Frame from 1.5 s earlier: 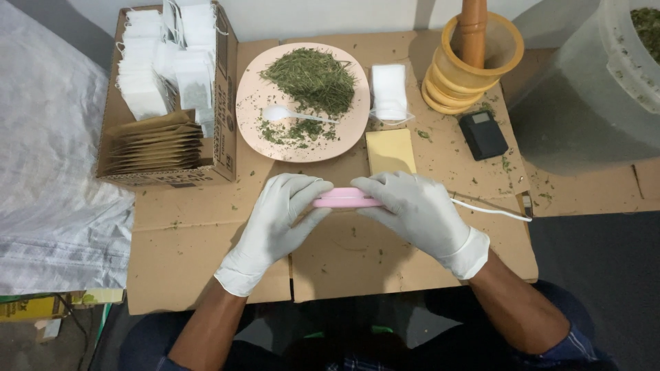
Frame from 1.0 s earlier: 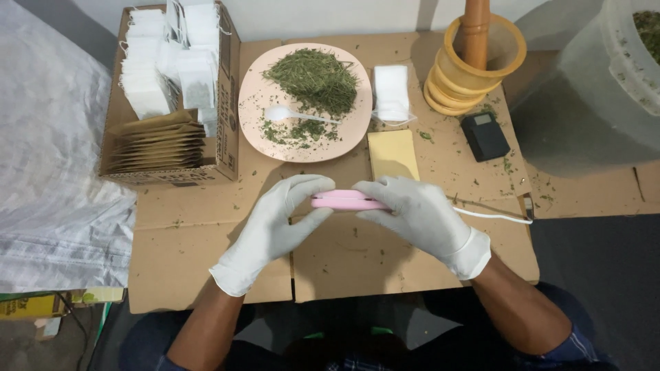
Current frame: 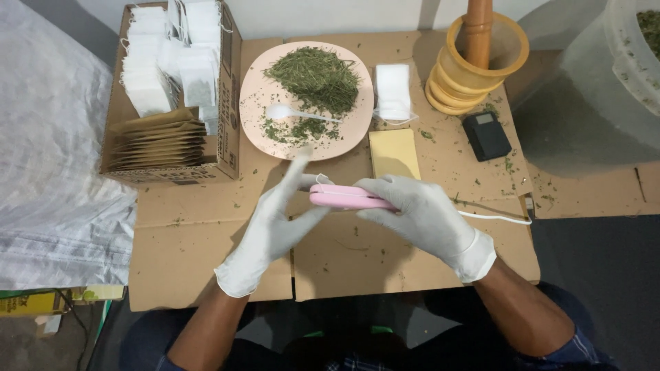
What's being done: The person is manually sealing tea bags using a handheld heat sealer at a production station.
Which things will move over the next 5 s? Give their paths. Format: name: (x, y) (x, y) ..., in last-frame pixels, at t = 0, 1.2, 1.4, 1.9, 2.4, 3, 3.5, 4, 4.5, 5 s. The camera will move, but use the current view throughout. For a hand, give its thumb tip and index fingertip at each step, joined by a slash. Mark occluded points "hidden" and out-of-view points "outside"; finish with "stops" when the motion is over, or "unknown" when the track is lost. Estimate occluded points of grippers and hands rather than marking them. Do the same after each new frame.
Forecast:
pink handheld heat sealer: (368, 199) (368, 194) (368, 194) (368, 195) (378, 196) (456, 170) (454, 177) (449, 188) stops
filled white tea bag: hidden (339, 208) (339, 209) (340, 209) (337, 205) (311, 183) (305, 180) (300, 174) (292, 169) (282, 171)
brown paper envelope: (394, 154) (394, 154) (394, 154) (394, 154) (394, 154) (394, 154) (394, 154) (394, 154) (389, 161) (384, 164)
left hand: (329, 206)/(313, 151) (340, 199)/(340, 190) (340, 200)/(340, 193) (336, 202)/(339, 196) (329, 197)/(336, 194) (309, 179)/(320, 178) (301, 174)/(315, 178) (291, 172)/(306, 174) (281, 170)/(295, 170) (274, 167)/(289, 165)
right hand: (363, 214)/(355, 186) (357, 209)/(353, 176) (357, 210)/(354, 178) (359, 211)/(355, 180) (366, 213)/(365, 168) (454, 184)/(471, 145) (450, 190)/(467, 156) (393, 192)/(393, 173) (398, 185)/(398, 180) (407, 179)/(416, 183)

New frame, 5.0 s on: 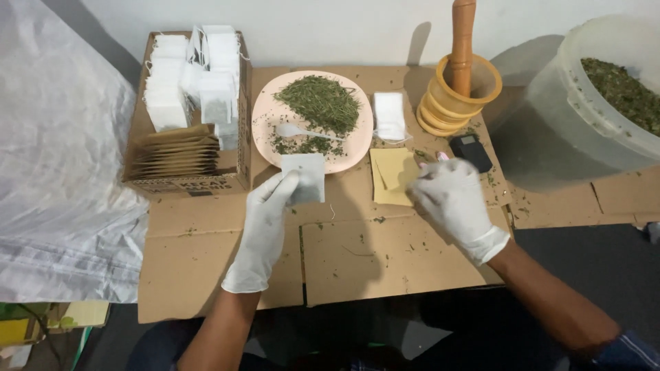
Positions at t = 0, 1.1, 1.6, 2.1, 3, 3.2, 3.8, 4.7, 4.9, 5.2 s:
filled white tea bag: (304, 178) (337, 209) (340, 215) (340, 205) (367, 203) (351, 227) (361, 230) (366, 231) (368, 231) (373, 232)
brown paper envelope: (396, 172) (335, 229) (329, 233) (325, 231) (327, 203) (325, 207) (328, 207) (338, 211) (341, 217) (344, 222)
left hand: (297, 175)/(311, 174) (331, 200)/(341, 206) (336, 207)/(345, 206) (337, 204)/(340, 197) (308, 192)/(321, 188) (311, 196)/(322, 195) (341, 226)/(349, 196) (343, 239)/(334, 165) (335, 248)/(343, 172) (337, 248)/(353, 180)
right hand: (409, 189)/(417, 193) (372, 203)/(351, 195) (341, 203)/(334, 189) (343, 201)/(336, 192) (360, 188)/(354, 185) (349, 210)/(344, 204) (341, 209)/(345, 209) (348, 203)/(350, 208) (347, 215)/(351, 222) (352, 227)/(356, 230)

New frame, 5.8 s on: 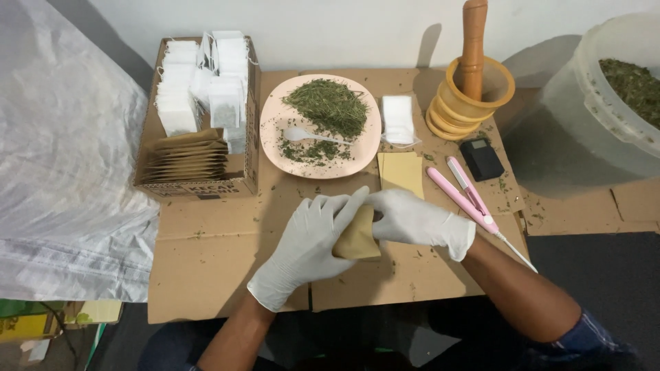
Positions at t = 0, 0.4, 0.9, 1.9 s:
brown paper envelope: (357, 234) (355, 229) (359, 231) (341, 210)
left hand: (350, 258)/(366, 193) (353, 252)/(360, 184) (359, 251)/(367, 191) (358, 235)/(335, 184)
right hand: (361, 230)/(368, 225) (373, 226)/(370, 218) (382, 230)/(366, 215) (379, 179)/(378, 165)

